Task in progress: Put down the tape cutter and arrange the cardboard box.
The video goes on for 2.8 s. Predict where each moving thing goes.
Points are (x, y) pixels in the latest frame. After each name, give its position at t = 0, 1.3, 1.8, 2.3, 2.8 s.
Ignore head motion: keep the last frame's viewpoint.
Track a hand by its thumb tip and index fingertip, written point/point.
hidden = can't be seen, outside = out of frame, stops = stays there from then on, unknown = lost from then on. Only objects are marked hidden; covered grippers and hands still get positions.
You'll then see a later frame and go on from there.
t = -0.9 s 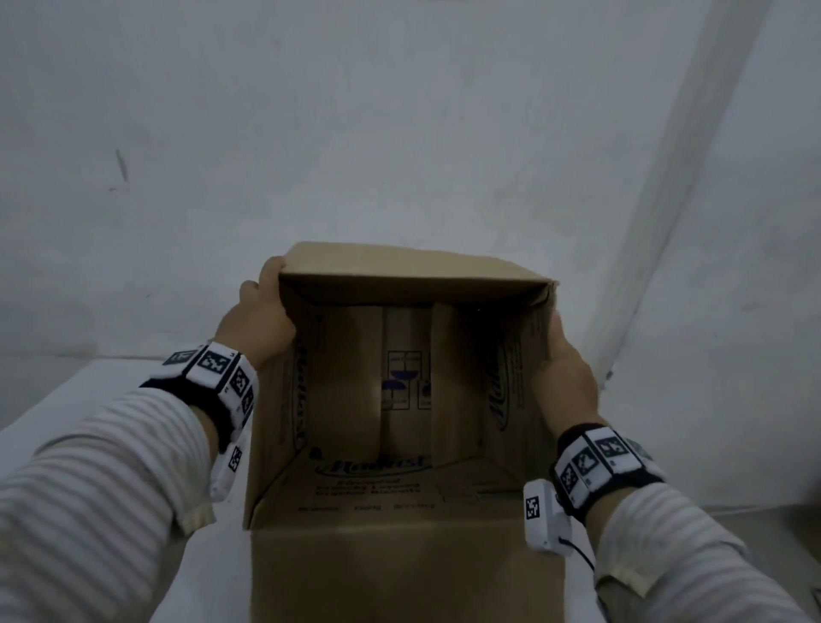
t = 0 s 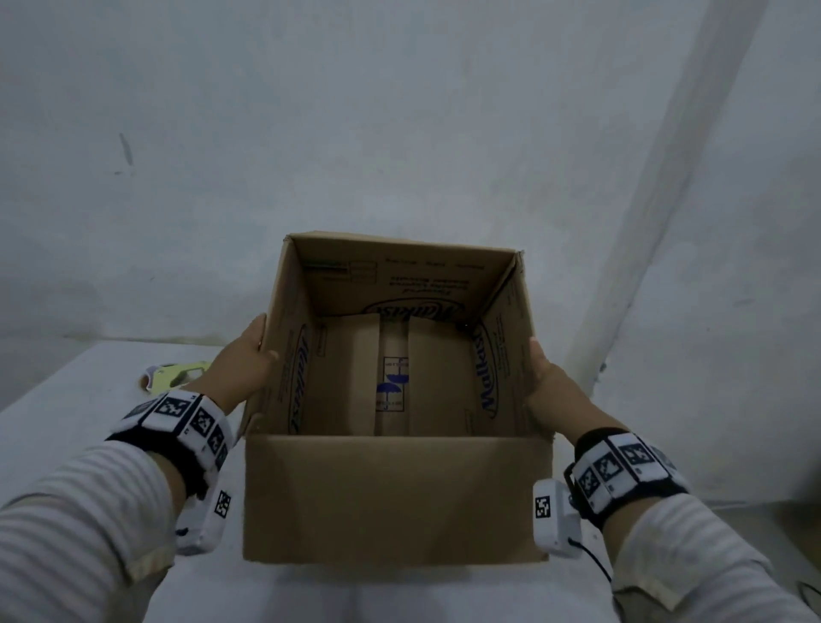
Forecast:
open brown cardboard box: (400, 398) (439, 388) (453, 370) (449, 352) (449, 346)
left hand: (274, 349)/(286, 319) (354, 362)/(299, 331) (379, 348)/(335, 327) (382, 331)/(344, 318) (380, 325)/(345, 312)
right hand: (536, 395)/(533, 334) (532, 382)/(545, 375) (541, 361)/(552, 355) (532, 344)/(543, 336) (526, 338)/(541, 328)

